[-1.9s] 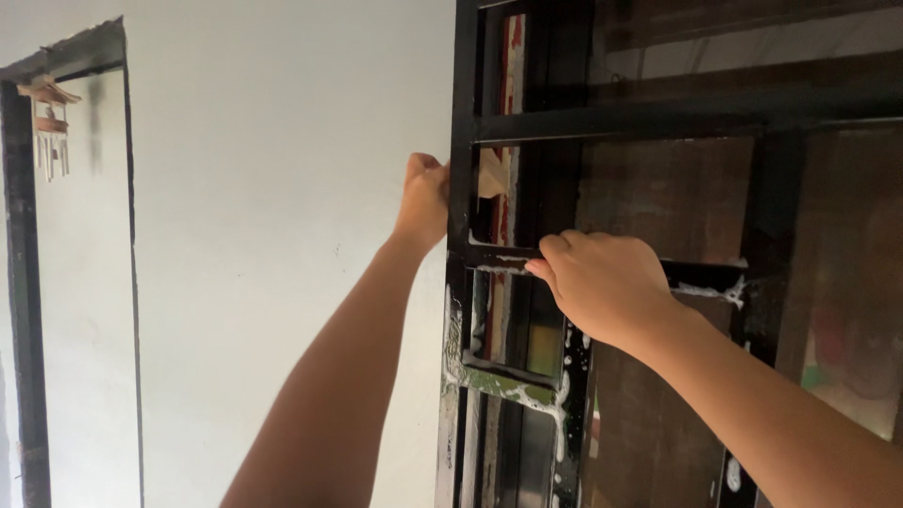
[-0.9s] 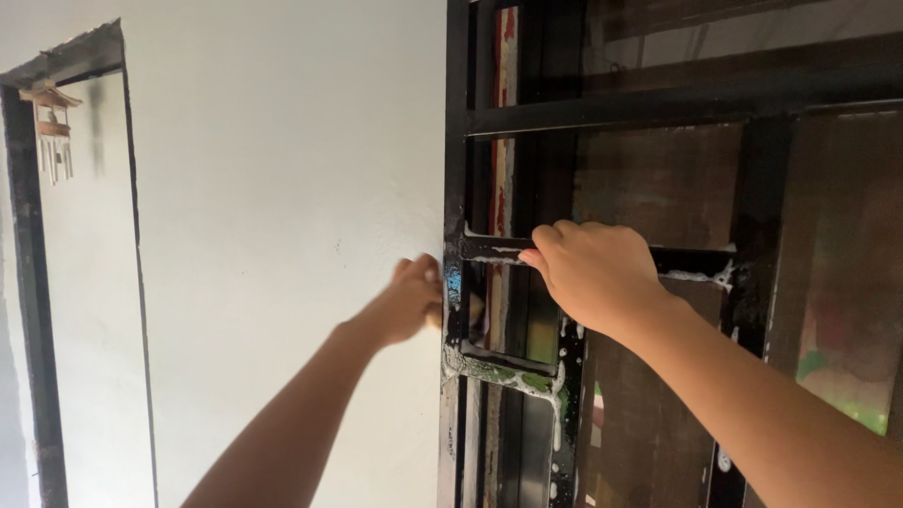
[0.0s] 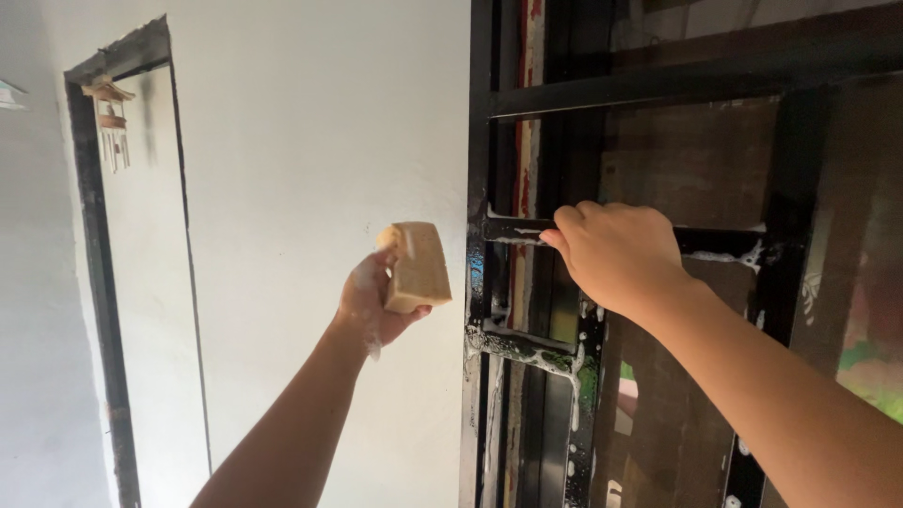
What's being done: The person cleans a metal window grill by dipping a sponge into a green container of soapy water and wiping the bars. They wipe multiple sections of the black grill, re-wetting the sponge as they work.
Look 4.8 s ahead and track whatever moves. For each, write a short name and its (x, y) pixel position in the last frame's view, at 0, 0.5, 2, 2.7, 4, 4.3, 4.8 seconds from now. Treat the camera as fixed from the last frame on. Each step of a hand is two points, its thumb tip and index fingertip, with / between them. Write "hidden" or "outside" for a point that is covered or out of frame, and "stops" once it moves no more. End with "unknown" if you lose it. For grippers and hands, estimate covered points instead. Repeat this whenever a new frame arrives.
yellow sponge: (415, 267) (447, 245) (501, 83) (501, 198) (478, 65) (508, 85) (747, 50)
left hand: (391, 250)/(417, 258) (444, 235)/(445, 220) (467, 88)/(465, 90) (466, 233)/(487, 208) (475, 70)/(463, 36) (506, 116)/(500, 62) (721, 95)/(758, 34)
right hand: (546, 233)/(585, 247) (542, 237)/(577, 245) (530, 251)/(575, 253) (530, 249)/(576, 248) (527, 246)/(574, 251) (527, 250)/(574, 251) (551, 238)/(555, 233)

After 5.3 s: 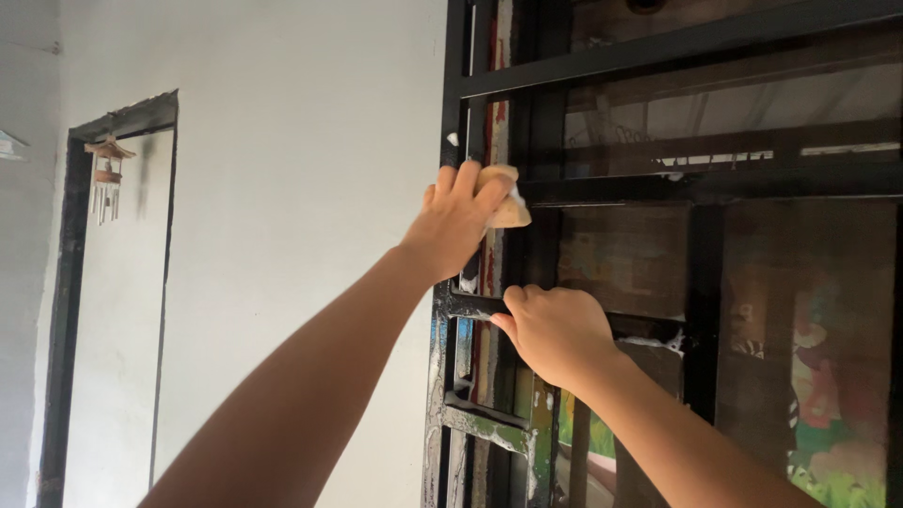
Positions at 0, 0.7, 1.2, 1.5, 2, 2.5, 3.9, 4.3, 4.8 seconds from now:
yellow sponge: (499, 198) (728, 186) (503, 192) (485, 197) (464, 228) (428, 307) (442, 292) (441, 290) (477, 179)
left hand: (465, 224)/(509, 183) (670, 194)/(746, 172) (466, 215)/(511, 173) (459, 224)/(485, 174) (461, 260)/(458, 210) (438, 319)/(416, 283) (453, 288)/(417, 258) (452, 288)/(414, 261) (485, 182)/(458, 138)
right hand: (496, 319)/(530, 322) (516, 313)/(522, 309) (497, 317)/(534, 321) (522, 274)/(540, 268) (566, 205)/(641, 211) (569, 199)/(639, 201) (574, 193)/(630, 202) (574, 196)/(628, 193) (588, 201)/(621, 185)

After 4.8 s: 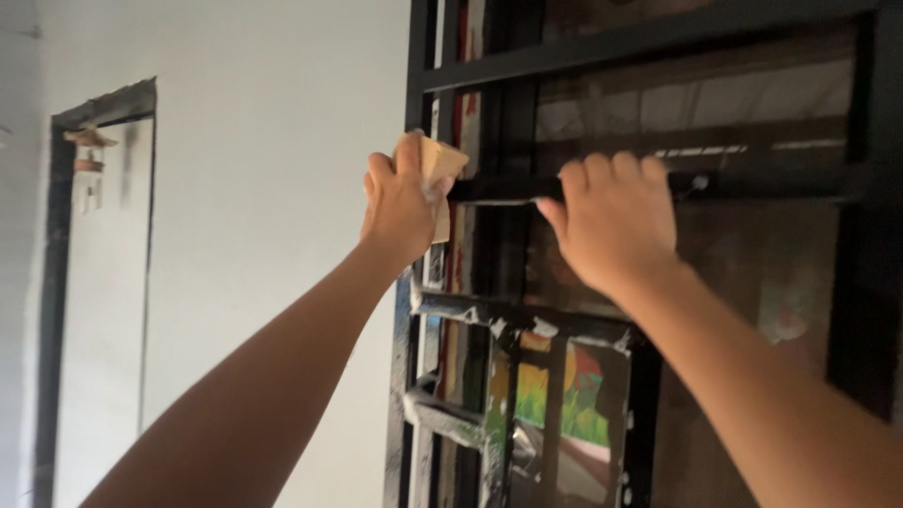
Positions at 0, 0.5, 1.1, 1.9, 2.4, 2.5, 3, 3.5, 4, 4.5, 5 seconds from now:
yellow sponge: (436, 178) (421, 126) (639, 8) (608, 11) (542, 56) (520, 63) outside outside outside (616, 7) (537, 23)
left hand: (444, 181)/(417, 136) (427, 136)/(393, 99) (619, 56)/outside (597, 55)/outside (533, 92)/(541, 35) (509, 100)/(514, 43) (566, 9)/outside outside outside (583, 58)/(621, 2) (566, 31)/(526, 3)
right hand: (542, 202)/(577, 186) (547, 204)/(569, 167) (557, 181)/(610, 192) (561, 176)/(607, 187) (675, 181)/(660, 170) (705, 163)/(704, 162) (881, 111)/outside outside outside outside (900, 114)/outside

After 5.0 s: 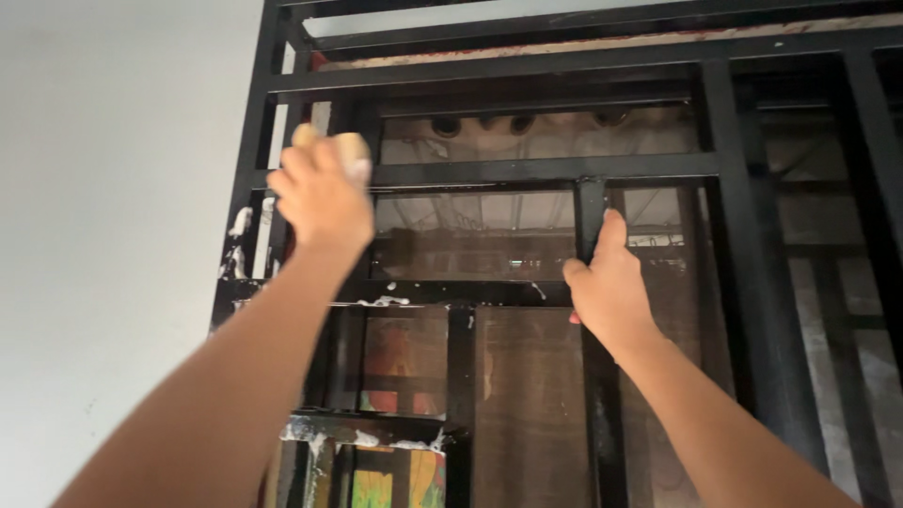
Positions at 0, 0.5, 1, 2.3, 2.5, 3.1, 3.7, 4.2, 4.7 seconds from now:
yellow sponge: (339, 158) (555, 144) (613, 166) (620, 271) (622, 288) (635, 316) (628, 395) (635, 359) (640, 449)
left hand: (364, 170)/(329, 141) (567, 182)/(557, 130) (588, 195)/(617, 166) (592, 286)/(617, 271) (596, 302)/(621, 291) (608, 329)/(630, 316) (603, 398)/(631, 397) (604, 375)/(629, 354) (613, 460)/(635, 445)
right hand: (573, 266)/(607, 214) (569, 251)/(614, 209) (678, 242)/(716, 173) (705, 274)/(764, 212) (707, 272)/(765, 212) (708, 278)/(766, 220) (707, 290)/(764, 241) (710, 301)/(754, 287) (712, 326)/(757, 305)

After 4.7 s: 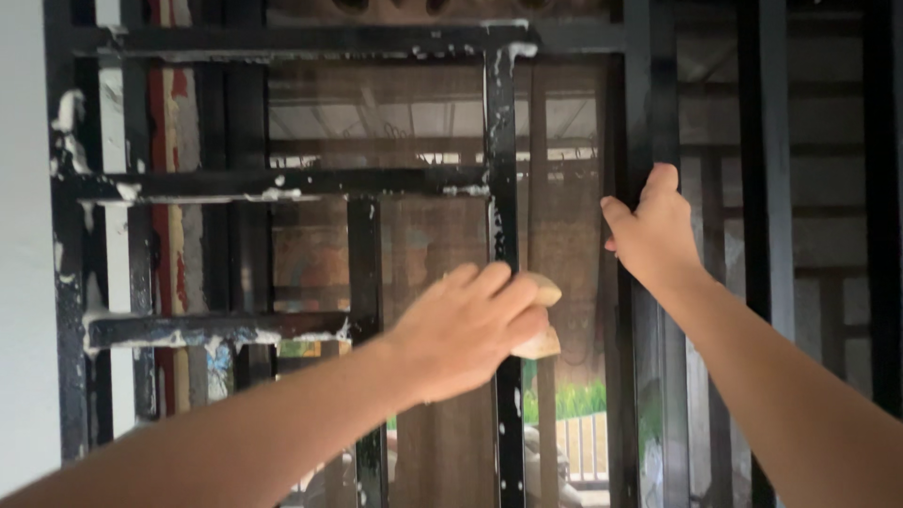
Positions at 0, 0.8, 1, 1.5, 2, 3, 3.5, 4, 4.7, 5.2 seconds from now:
yellow sponge: (533, 316) (538, 300) (534, 322) (542, 427) (552, 340) (545, 466) (484, 324) (486, 444) (542, 488) (474, 362)
left hand: (509, 328)/(530, 312) (503, 327)/(537, 304) (502, 353)/(535, 327) (520, 453)/(543, 436) (523, 367)/(546, 342) (515, 476)/(542, 466) (520, 341)/(477, 304) (533, 463)/(471, 433) outside/(549, 481) (540, 392)/(534, 373)
right hand: (609, 199)/(651, 176) (625, 277)/(644, 282) (621, 309)/(647, 326) (623, 324)/(642, 338) (630, 363)/(643, 361) (619, 421)/(630, 415) (619, 422)/(632, 415) (619, 424)/(631, 418) (621, 428)/(632, 420) (622, 432)/(634, 426)

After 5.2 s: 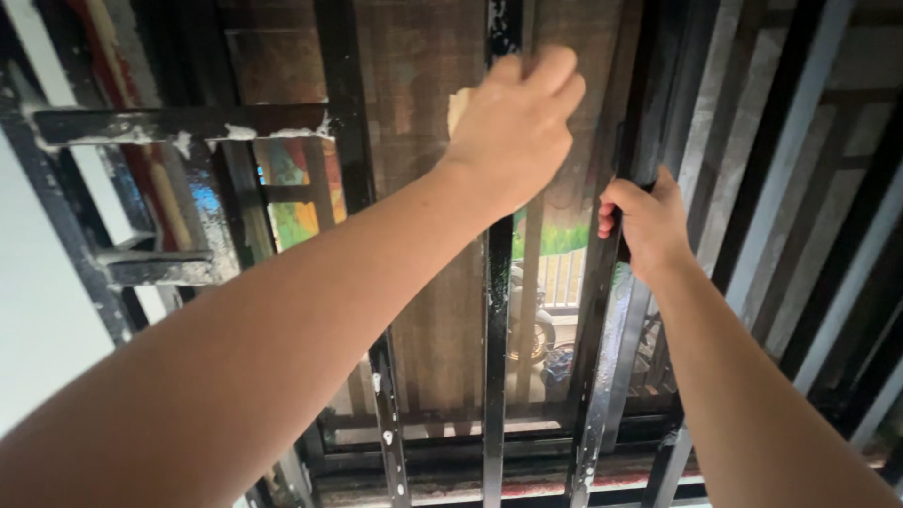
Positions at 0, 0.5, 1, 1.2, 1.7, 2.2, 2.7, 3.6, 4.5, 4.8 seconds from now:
yellow sponge: (464, 116) (471, 176) (460, 255) (456, 290) (452, 331) (451, 220) (456, 315) (467, 409) (460, 322) (457, 364)
left hand: (533, 145)/(528, 126) (523, 208)/(523, 192) (511, 281)/(506, 265) (507, 316)/(501, 304) (498, 361)/(494, 346) (492, 252)/(498, 219) (495, 332)/(493, 308) (500, 438)/(493, 401) (504, 338)/(494, 318) (503, 373)/(494, 356)
right hand: (607, 190)/(619, 185) (601, 186)/(615, 176) (588, 192)/(600, 170) (582, 188)/(591, 167) (574, 188)/(586, 174) (570, 196)/(573, 165) (571, 194)/(577, 169) (569, 195)/(580, 177) (559, 286)/(570, 294) (560, 290)/(572, 296)

